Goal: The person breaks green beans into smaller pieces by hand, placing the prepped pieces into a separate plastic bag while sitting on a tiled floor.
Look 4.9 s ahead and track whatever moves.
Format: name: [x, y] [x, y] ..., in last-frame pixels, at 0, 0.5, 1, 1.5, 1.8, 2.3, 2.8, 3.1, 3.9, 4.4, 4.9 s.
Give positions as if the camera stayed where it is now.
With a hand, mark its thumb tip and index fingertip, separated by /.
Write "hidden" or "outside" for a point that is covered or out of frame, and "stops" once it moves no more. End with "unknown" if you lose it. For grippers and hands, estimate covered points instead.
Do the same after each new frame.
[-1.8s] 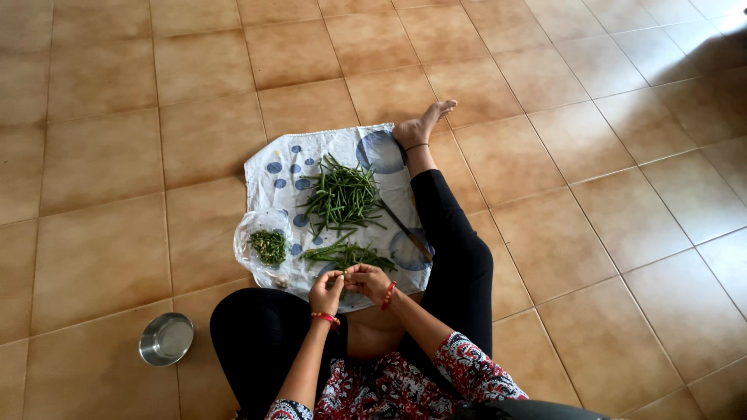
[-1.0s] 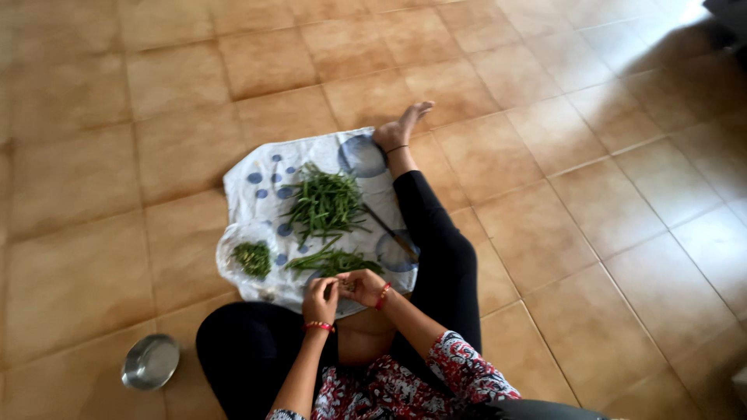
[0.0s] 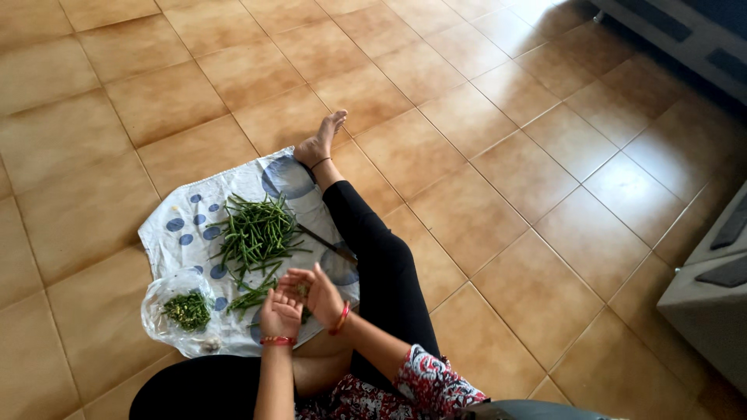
left hand: [269, 286]/[284, 272] [266, 298]/[283, 275] [264, 308]/[278, 286] [255, 338]/[276, 305] [255, 338]/[273, 308] [239, 345]/[265, 311] [233, 342]/[254, 312] [228, 340]/[249, 310] [135, 319]/[112, 317] [138, 318]/[136, 312] [180, 308]/[180, 305]
right hand: [319, 265]/[291, 274] [312, 299]/[291, 283] [287, 316]/[266, 284] [257, 359]/[253, 318] [248, 371]/[235, 327] [245, 391]/[222, 351] [253, 354]/[225, 321] [320, 274]/[274, 264] [340, 248]/[327, 243] [323, 257]/[319, 249] [312, 301]/[316, 284]

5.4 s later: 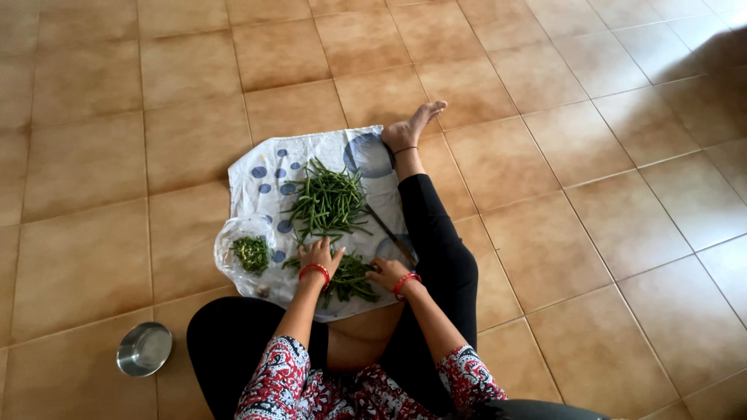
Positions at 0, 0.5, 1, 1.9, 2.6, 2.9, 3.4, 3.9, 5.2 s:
long green bean pod: hidden hidden hidden hidden [344, 260] [328, 270] [323, 277] [326, 283] [310, 280]
left hand: [343, 249]/[327, 235] [345, 258]/[329, 244] [350, 254]/[340, 245] [359, 228]/[359, 225] [335, 265]/[337, 257] [321, 277]/[320, 274] [324, 277]/[326, 276] [326, 281]/[329, 282] [309, 288]/[315, 277]
right hand: [368, 274]/[373, 263] [366, 274]/[371, 263] [366, 272]/[371, 261] [366, 265]/[368, 259] [349, 264]/[349, 264] [344, 268]/[345, 266] [329, 282]/[328, 276] [331, 285]/[333, 284] [374, 245]/[370, 245]

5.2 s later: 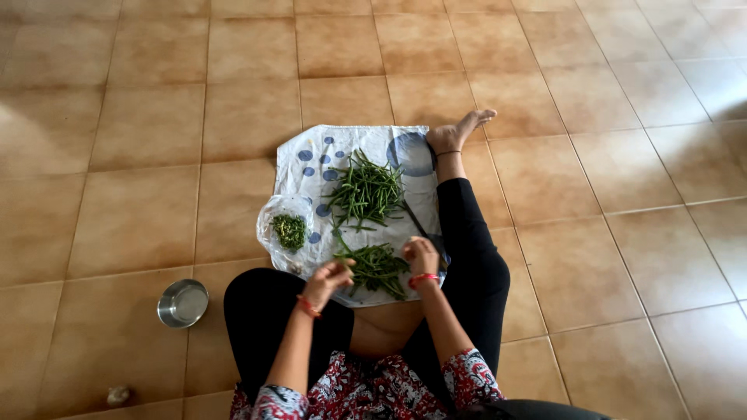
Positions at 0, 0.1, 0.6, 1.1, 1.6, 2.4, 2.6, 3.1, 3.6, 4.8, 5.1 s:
long green bean pod: [347, 264] [320, 255] [276, 225] [278, 230] [306, 237] [364, 258] [363, 261] [363, 259] [364, 260] [364, 270] [361, 265]
left hand: [346, 271]/[351, 262] [326, 262]/[330, 254] [300, 237]/[295, 225] [301, 240]/[295, 227] [316, 247]/[310, 229] [363, 276]/[364, 275] [362, 274]/[364, 273] [362, 274]/[363, 274] [362, 274]/[363, 274] [363, 273]/[359, 267] [357, 270]/[355, 267]
right hand: [411, 239]/[407, 239] [413, 240]/[410, 240] [358, 228]/[355, 223] [326, 198]/[327, 201] [358, 245]/[354, 243] [370, 269]/[369, 270] stops

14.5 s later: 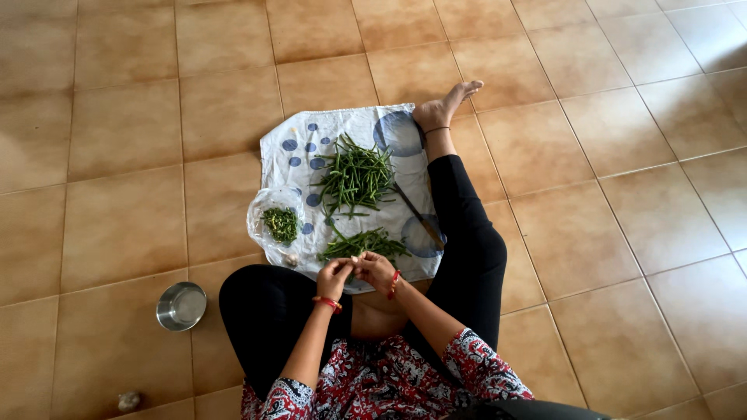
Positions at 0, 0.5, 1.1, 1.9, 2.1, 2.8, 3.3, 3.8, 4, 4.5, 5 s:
left hand: [350, 261]/[349, 260] [347, 259]/[344, 255] [348, 260]/[352, 258] [349, 264]/[347, 262] [352, 263]/[354, 263] [353, 260]/[354, 260] [352, 258]/[348, 249] [360, 264]/[350, 248] [365, 270]/[354, 262] [356, 267]/[351, 256] [353, 260]/[348, 246]
right hand: [355, 255]/[357, 258] [357, 259]/[356, 259] [359, 259]/[358, 259] [358, 259]/[357, 258] [357, 260]/[356, 260] [361, 257]/[356, 255] [344, 209]/[335, 212] [285, 210]/[279, 209] [297, 237]/[292, 239] [286, 216]/[278, 212] [359, 203]/[359, 199]

